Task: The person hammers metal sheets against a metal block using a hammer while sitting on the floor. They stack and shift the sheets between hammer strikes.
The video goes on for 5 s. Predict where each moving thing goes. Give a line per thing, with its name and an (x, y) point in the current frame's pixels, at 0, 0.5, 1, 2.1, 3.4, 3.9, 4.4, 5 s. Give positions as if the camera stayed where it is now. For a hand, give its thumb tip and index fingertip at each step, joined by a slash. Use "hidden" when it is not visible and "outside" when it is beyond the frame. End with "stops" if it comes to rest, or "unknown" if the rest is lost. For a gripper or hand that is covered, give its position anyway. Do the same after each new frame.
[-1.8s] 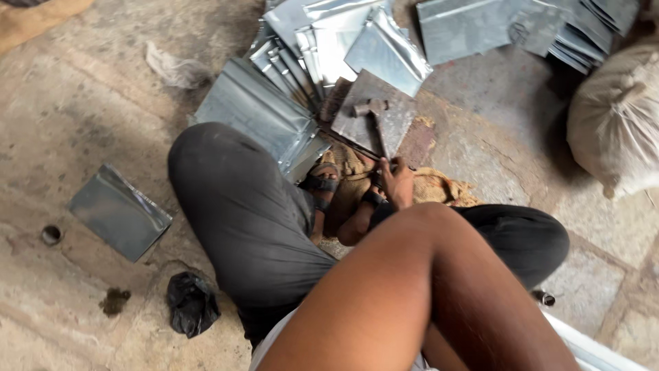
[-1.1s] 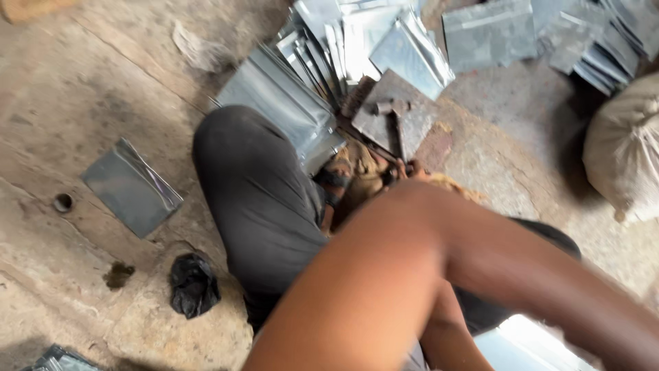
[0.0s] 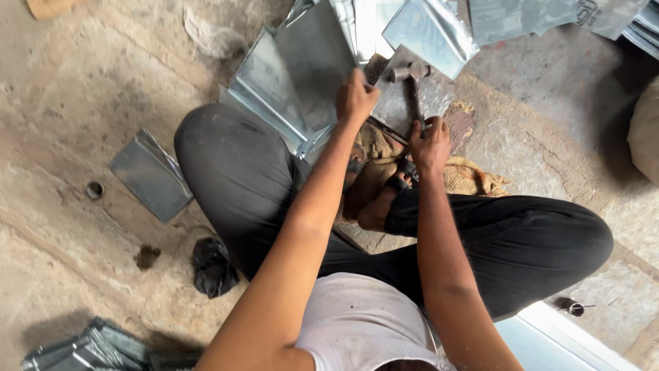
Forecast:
hammer: (415, 101) (458, 103) (436, 101) (436, 98) (393, 112) (558, 222) (515, 138) (511, 86)
galvanized metal sheet with folded edge: (309, 64) (383, 70) (391, 82) (392, 32) (389, 34) (392, 45) stops
left hand: (371, 88)/(361, 81) (395, 128)/(393, 120) (342, 109)/(331, 124) (349, 45)/(330, 43) (349, 30)/(336, 32) (350, 34)/(342, 31) (346, 31)/(338, 28) (345, 35)/(338, 35)
right hand: (419, 121)/(430, 123) (440, 124)/(450, 121) (421, 123)/(431, 119) (431, 114)/(422, 130) (391, 132)/(388, 144) (475, 174)/(469, 152) (481, 143)/(459, 146) (475, 142)/(458, 152)

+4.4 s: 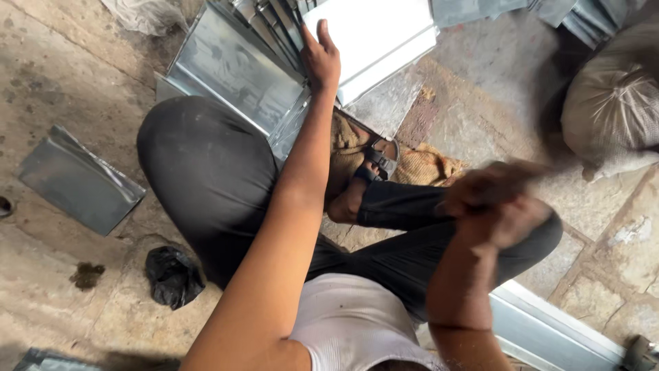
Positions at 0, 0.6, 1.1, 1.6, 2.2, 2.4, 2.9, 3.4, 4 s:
hammer: (530, 180) (517, 115) (410, 117) (430, 125) (515, 155) (430, 115) (447, 120) (651, 210) outside
galvanized metal sheet with folded edge: (373, 41) (372, 43) (369, 45) (370, 51) (361, 55) (363, 63) (357, 60) stops
left hand: (323, 24)/(312, 18) (321, 27)/(312, 25) (323, 33)/(302, 25) (318, 36)/(309, 35) (309, 47)/(290, 45) (314, 50)/(301, 47) (304, 52)/(300, 55) stops
right hand: (495, 182)/(470, 181) (480, 171)/(458, 176) (406, 146)/(397, 153) (419, 153)/(409, 156) (471, 169)/(455, 157) (431, 143)/(418, 160) (432, 146)/(419, 157) (612, 213)/(600, 171) (629, 180)/(600, 149)

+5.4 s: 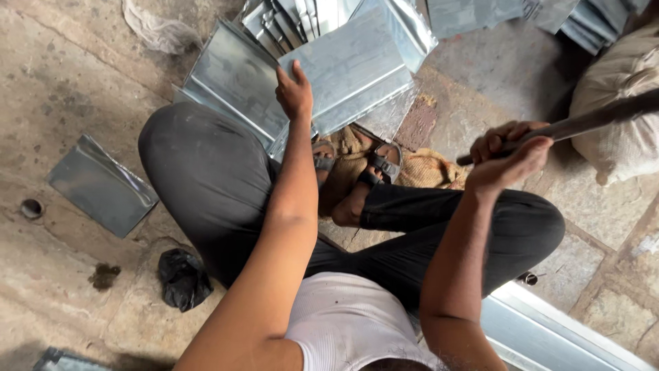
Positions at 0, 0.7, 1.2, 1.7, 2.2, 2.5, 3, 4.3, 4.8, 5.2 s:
hammer: (582, 124) (560, 174) (519, 104) (447, 108) (406, 120) (408, 114) (581, 133) (542, 137) (582, 110) (434, 106)
galvanized metal sheet with folded edge: (346, 72) (346, 74) (348, 82) (347, 76) (345, 69) (347, 61) (352, 63) (356, 62) stops
left hand: (298, 62)/(285, 66) (303, 65)/(278, 71) (308, 67)/(288, 72) (308, 67)/(283, 74) (313, 71)/(277, 80) (320, 70)/(284, 82) (323, 68)/(286, 78) (328, 67)/(295, 77) stops
right hand: (528, 144)/(497, 140) (509, 163)/(484, 148) (493, 142)/(467, 147) (433, 138)/(422, 149) (399, 142)/(400, 150) (397, 131)/(413, 118) (507, 152)/(503, 129) (474, 156)/(495, 134) (510, 151)/(527, 128) (427, 146)/(427, 133)

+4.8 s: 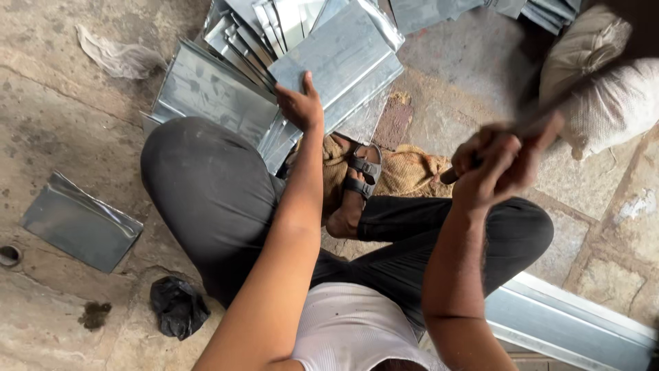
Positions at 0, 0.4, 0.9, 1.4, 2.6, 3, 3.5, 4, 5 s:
hammer: (561, 103) (417, 104) (378, 125) (497, 155) (552, 224) (427, 108) (372, 133) (435, 150) (352, 139)
left hand: (309, 73)/(276, 83) (309, 72)/(276, 82) (311, 67)/(280, 78) (308, 69)/(275, 79) (299, 69)/(277, 77) (297, 73)/(279, 82) (291, 77)/(277, 81) (285, 83)/(279, 85) (294, 79)/(260, 83)
right hand: (498, 145)/(513, 122) (414, 143)/(412, 131) (402, 149)/(403, 132) (442, 160)/(455, 140) (468, 198)/(469, 174) (415, 160)/(421, 148) (378, 168)/(375, 169) (393, 179)/(396, 164) (355, 166)/(364, 150)

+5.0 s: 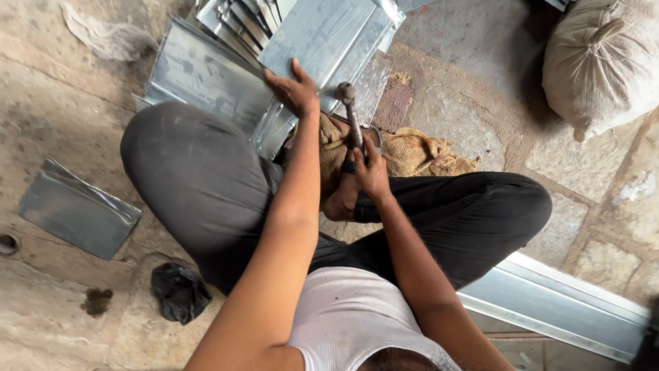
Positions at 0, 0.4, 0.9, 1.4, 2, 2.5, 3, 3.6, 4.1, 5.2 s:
hammer: (353, 122) (357, 117) (378, 109) (415, 125) (467, 161) (541, 166) (429, 84) (389, 104) (427, 111) (372, 117)
left hand: (294, 61)/(260, 66) (319, 96)/(278, 40) (318, 96)/(291, 30) (319, 92)/(295, 29) (317, 93)/(295, 29) (319, 94)/(295, 31) (313, 89)/(293, 27) (311, 86)/(299, 23) (302, 78)/(297, 18) (302, 23)/outside
right hand: (356, 149)/(365, 133) (358, 145)/(362, 136) (379, 141)/(373, 139) (402, 150)/(399, 141) (422, 164)/(417, 155) (478, 191)/(455, 172) (412, 130)/(406, 138) (379, 134)/(385, 136) (400, 138)/(398, 129) (361, 138)/(360, 147)

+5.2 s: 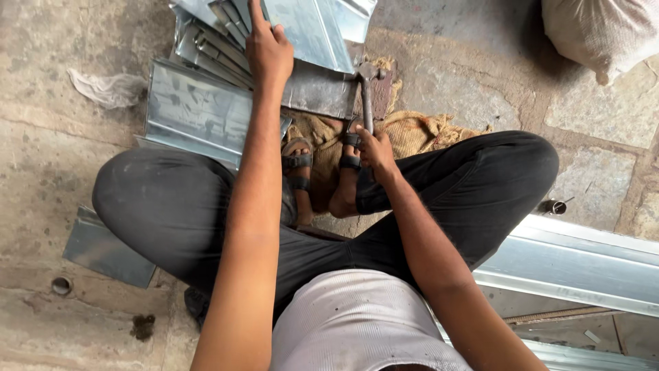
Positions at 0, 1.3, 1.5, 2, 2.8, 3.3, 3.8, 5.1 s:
hammer: (367, 101) (421, 79) (408, 76) (377, 71) (325, 62) (397, 77) (389, 78) (404, 79)
galvanized metal sheet with folded edge: (307, 31) (326, 78) (343, 72) (322, 71) (289, 68) (346, 65) (326, 69) (338, 57)
left hand: (275, 26)/outside (319, 123)/(316, 99) (347, 126)/(343, 99) (314, 119)/(314, 110) (325, 86)/(304, 90) (387, 122)/(382, 116) (351, 115)/(353, 113) (278, 48)/(274, 32)
right hand: (359, 125)/(361, 134) (383, 122)/(386, 122) (376, 102)/(384, 99) (289, 166)/(295, 160) (266, 128)/(276, 115) (370, 104)/(386, 90) (364, 108)/(367, 103) (377, 113)/(385, 118)

